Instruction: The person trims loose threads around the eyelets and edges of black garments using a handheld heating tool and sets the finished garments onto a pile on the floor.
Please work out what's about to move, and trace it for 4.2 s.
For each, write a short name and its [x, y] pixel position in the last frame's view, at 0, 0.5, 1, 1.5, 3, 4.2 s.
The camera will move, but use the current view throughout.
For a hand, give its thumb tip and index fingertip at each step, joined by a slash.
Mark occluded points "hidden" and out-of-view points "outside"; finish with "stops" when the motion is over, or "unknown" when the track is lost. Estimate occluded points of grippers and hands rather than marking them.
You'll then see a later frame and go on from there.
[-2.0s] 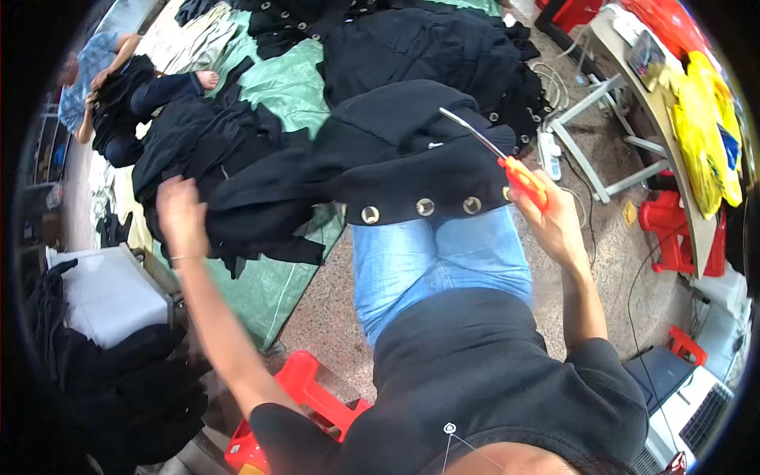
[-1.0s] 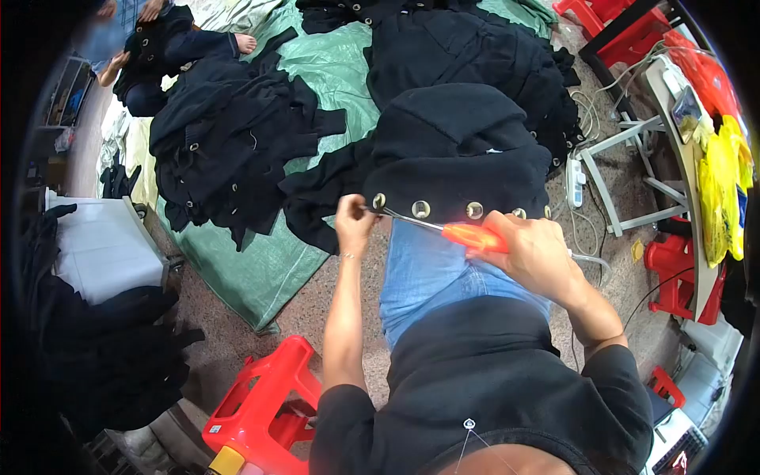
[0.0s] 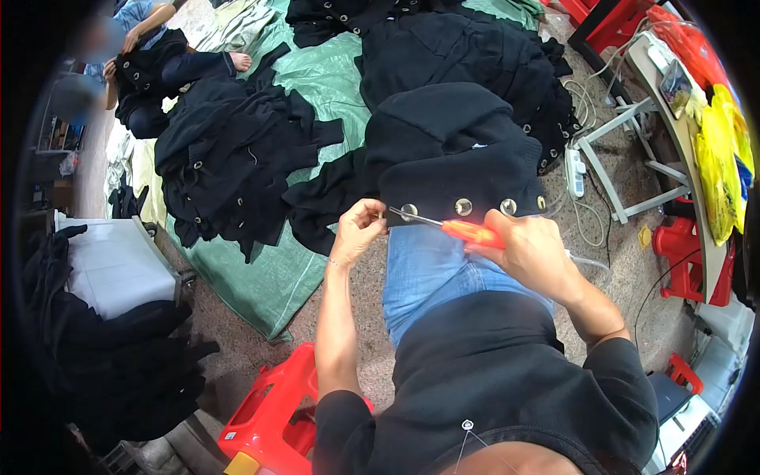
orange-handled heating tool with metal nozzle: [468, 233] [491, 227] [493, 241] [555, 241] [593, 251] [570, 159]
black cardigan with metal buttons: [449, 157] [442, 158] [431, 158] [423, 153] [406, 159] [283, 132]
left hand: [386, 220]/[384, 206] [386, 216]/[377, 198] [403, 228]/[396, 210] [457, 213]/[460, 197] [529, 219]/[532, 209] [143, 97]/[143, 85]
right hand: [471, 252]/[501, 234] [489, 249]/[518, 233] [495, 259]/[517, 247] [551, 258]/[564, 253] [592, 262]/[594, 266] [560, 169]/[561, 148]

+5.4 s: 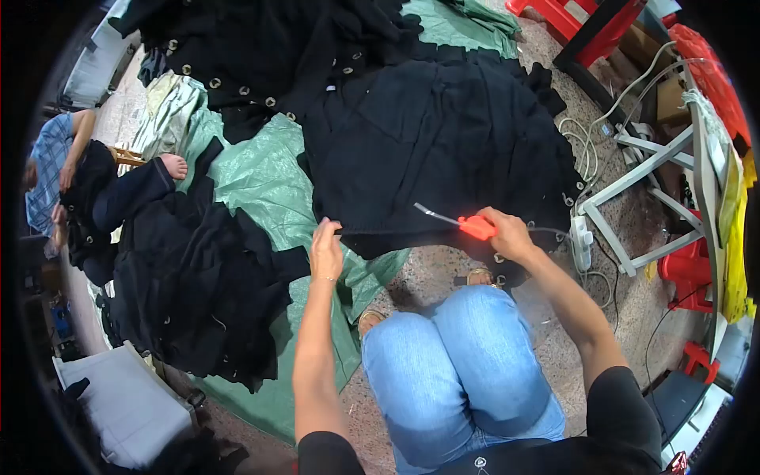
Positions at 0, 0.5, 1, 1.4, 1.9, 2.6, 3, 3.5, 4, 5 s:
orange-handled heating tool with metal nozzle: [474, 226] [656, 428] [578, 415] [557, 450] [462, 469] outside [438, 449] [447, 473] [429, 474] outside
black cardigan with metal buttons: [433, 154] [414, 204] [465, 263] [487, 260] [472, 277] [450, 286] [451, 280] [451, 281] [443, 285] [447, 289]
left hand: [335, 234]/[337, 227] [228, 447]/[234, 448] [380, 396]/[397, 405] [384, 361]/[404, 358] [345, 388]/[341, 378] [326, 418]/[324, 406] [341, 417]/[345, 414] [330, 423]/[334, 417] [317, 423]/[323, 416] [350, 432]/[350, 420]
right hand: [491, 230]/[479, 216] [628, 437]/[652, 411] [572, 430]/[580, 396] [540, 466]/[557, 429] outside/[469, 467] outside/[430, 467] [455, 455]/[443, 431] outside/[465, 463] outside/[450, 470] outside/[464, 467]

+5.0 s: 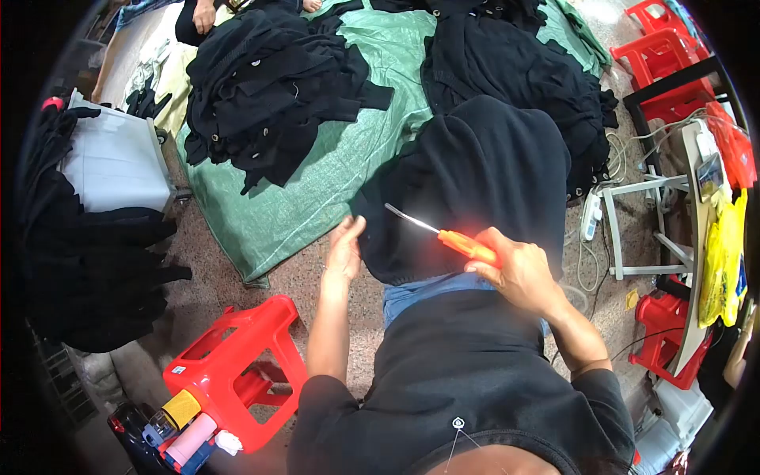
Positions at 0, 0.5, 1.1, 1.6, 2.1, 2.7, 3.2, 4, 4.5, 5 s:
orange-handled heating tool with metal nozzle: [463, 245] [474, 249] [522, 237] [644, 227] [595, 225] [529, 256] [482, 269] [493, 274] [487, 280] [516, 290]
black cardigan with metal buttons: [477, 188] [476, 187] [474, 191] [430, 157] [506, 181] [486, 190] [481, 188] [492, 187] [488, 186] [498, 187]
left hand: [360, 217]/[365, 209] [356, 228]/[358, 216] [344, 232]/[344, 224] [126, 124]/[111, 124] [448, 226]/[469, 218] [366, 246]/[377, 232] [354, 236]/[341, 229] [395, 243]/[398, 224] [383, 242]/[376, 225] [421, 253]/[420, 237]
right hand: [466, 266]/[488, 249] [475, 271]/[495, 255] [517, 261]/[527, 245] [635, 241]/[626, 220] [583, 235]/[584, 220] [527, 283]/[538, 259] [483, 296]/[505, 270] [494, 296]/[519, 278] [489, 301]/[519, 287] [518, 311]/[538, 301]

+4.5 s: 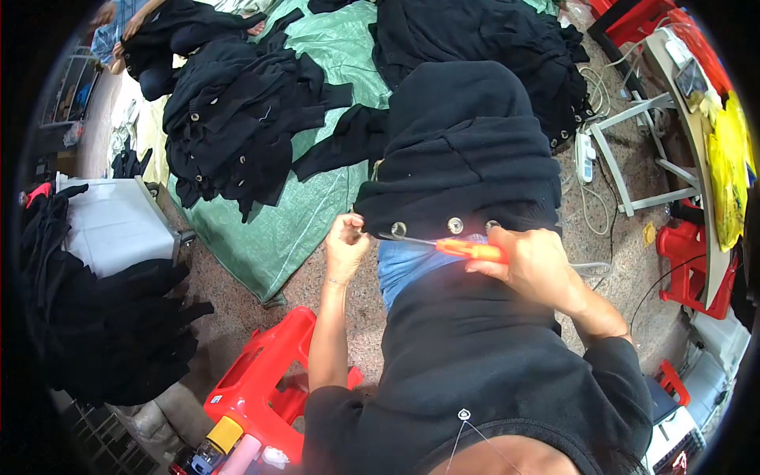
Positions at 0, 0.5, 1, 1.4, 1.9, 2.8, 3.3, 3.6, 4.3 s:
orange-handled heating tool with metal nozzle: [465, 248] [501, 252] [529, 236] [555, 252] [583, 255] [604, 276] [633, 234] [605, 186] [529, 80]
black cardigan with metal buttons: [461, 152] [467, 151] [471, 152] [475, 156] [476, 156] [480, 158] [478, 151] [450, 157] [236, 111]
left hand: [369, 234]/[357, 219] [402, 236]/[396, 221] [394, 238]/[387, 221] [447, 236]/[449, 225] [495, 242]/[496, 222] [522, 239]/[526, 227] [417, 172]/[375, 109] [378, 164]/[376, 148] [173, 71]/[164, 69]
right hand: [471, 270]/[503, 248] [506, 274]/[531, 259] [532, 260]/[540, 249] [558, 271]/[569, 267] [586, 272]/[589, 269] [605, 291]/[612, 292] [628, 240]/[617, 248] [601, 193]/[595, 189] [530, 88]/[539, 82]

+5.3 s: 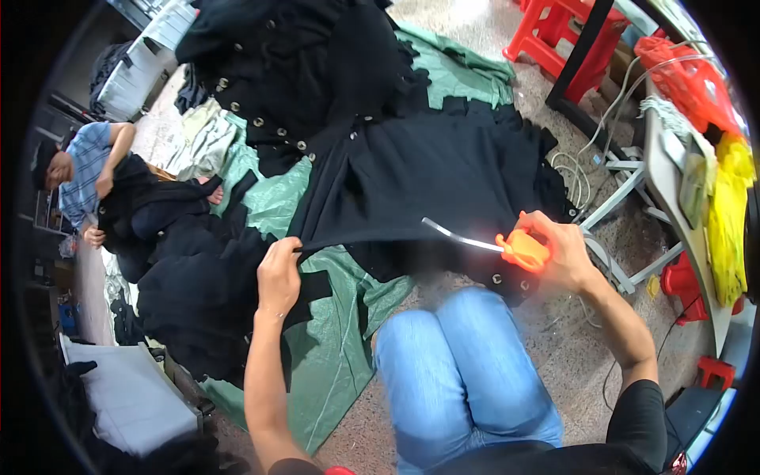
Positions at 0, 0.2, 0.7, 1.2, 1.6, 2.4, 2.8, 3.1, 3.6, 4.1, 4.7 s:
orange-handled heating tool with metal nozzle: [522, 251] [603, 351] [554, 425] [540, 432] [518, 430] [395, 466] [401, 472] [415, 472] outside outside [503, 436]
black cardigan with metal buttons: [422, 184] [416, 253] [436, 337] [480, 326] [480, 338] [435, 367] [436, 361] [443, 350] stops
left hand: [293, 254]/[296, 243] [270, 370]/[274, 368] [415, 417]/[413, 410] [400, 368]/[404, 366] [374, 374]/[376, 370] [315, 419]/[304, 403] [316, 418]/[314, 402] [311, 411]/[320, 398] [338, 423]/[341, 412] [338, 425]/[338, 413] [394, 443]/[396, 425]
right hand: [519, 251]/[523, 231] [582, 360]/[597, 326] [550, 450]/[574, 397] [529, 453]/[537, 416] [509, 451]/[521, 419] outside/[420, 464] outside/[425, 468] outside/[444, 468] outside/[458, 474] outside/[489, 472] [497, 449]/[501, 433]

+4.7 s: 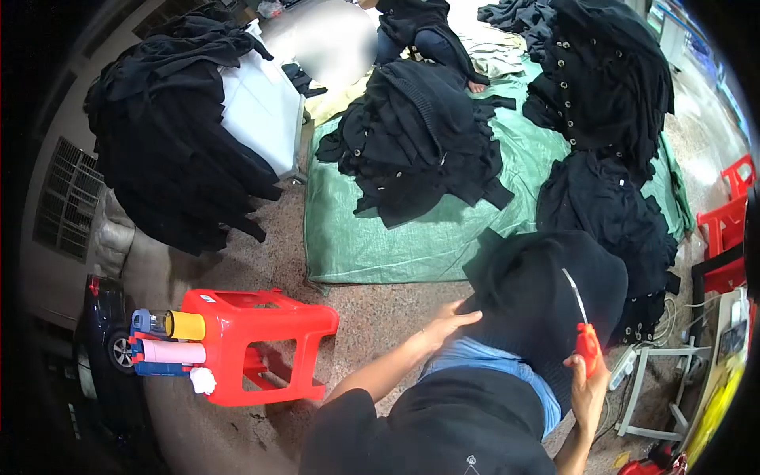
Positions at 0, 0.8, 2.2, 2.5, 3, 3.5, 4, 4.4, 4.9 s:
orange-handled heating tool with metal nozzle: [585, 347] [627, 354] [562, 369] [585, 386] [572, 395] [588, 414] [602, 430] stops
black cardigan with metal buttons: [546, 297] [532, 269] [571, 298] [587, 304] [584, 303] [583, 305] [596, 314] [597, 318] [577, 286]
left hand: [480, 310]/[482, 306] [359, 129]/[359, 114] [499, 310]/[496, 299] [533, 341]/[545, 324] [527, 334]/[539, 324] [549, 349]/[558, 339] [585, 371]/[592, 364] [578, 371]/[588, 363] [579, 358]/[591, 341]
right hand: [576, 353]/[579, 349] [615, 356]/[621, 353] [556, 384]/[567, 383] [577, 398]/[583, 397] [567, 409]/[571, 406] [583, 424]/[584, 426] [598, 436]/[593, 438] stops

